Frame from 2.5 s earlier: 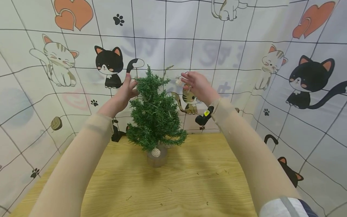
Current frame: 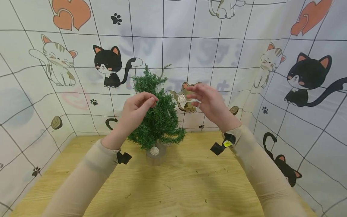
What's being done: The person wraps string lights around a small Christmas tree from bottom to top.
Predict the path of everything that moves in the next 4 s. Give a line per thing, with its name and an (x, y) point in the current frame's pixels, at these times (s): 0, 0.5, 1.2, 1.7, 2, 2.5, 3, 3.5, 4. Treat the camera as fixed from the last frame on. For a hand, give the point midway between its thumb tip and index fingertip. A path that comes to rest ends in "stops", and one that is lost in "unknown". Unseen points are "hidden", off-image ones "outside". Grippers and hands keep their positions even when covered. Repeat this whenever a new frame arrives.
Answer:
string lights with white woven balls: (182, 99) (174, 97) (170, 98) (150, 95) (144, 92) (146, 87) (143, 86) (142, 92) (142, 91)
left hand: (157, 99) (174, 103) (171, 86) (154, 81) (146, 75) (145, 64) (142, 64) (147, 72) (145, 76)
right hand: (198, 88) (185, 89) (173, 93) (168, 85) (167, 75) (161, 59) (161, 61) (168, 79) (164, 92)

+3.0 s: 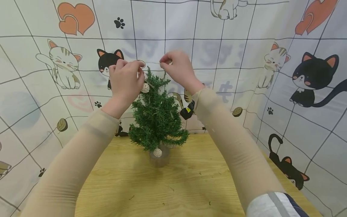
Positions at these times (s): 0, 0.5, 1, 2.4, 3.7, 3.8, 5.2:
string lights with white woven balls: (145, 88) (144, 94) (145, 93) (143, 91) (157, 94) stops
left hand: (144, 66) (149, 74) (147, 78) (146, 89) (142, 70) (142, 72) (154, 97)
right hand: (163, 63) (170, 80) (166, 94) (164, 89) (161, 94) (160, 94) (161, 88)

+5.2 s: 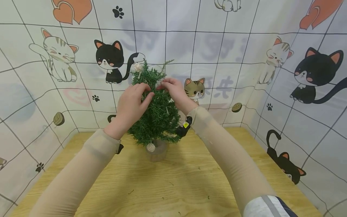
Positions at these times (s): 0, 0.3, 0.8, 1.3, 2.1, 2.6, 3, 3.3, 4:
string lights with white woven balls: (156, 90) (155, 90) (156, 89) (154, 90) (152, 91) (152, 93) (151, 97) (153, 98) (157, 98)
left hand: (154, 92) (152, 92) (155, 90) (153, 92) (148, 92) (149, 101) (151, 108) (149, 113) (150, 118)
right hand: (162, 83) (161, 83) (159, 85) (156, 88) (158, 90) (160, 90) (162, 90) (163, 90) (174, 87)

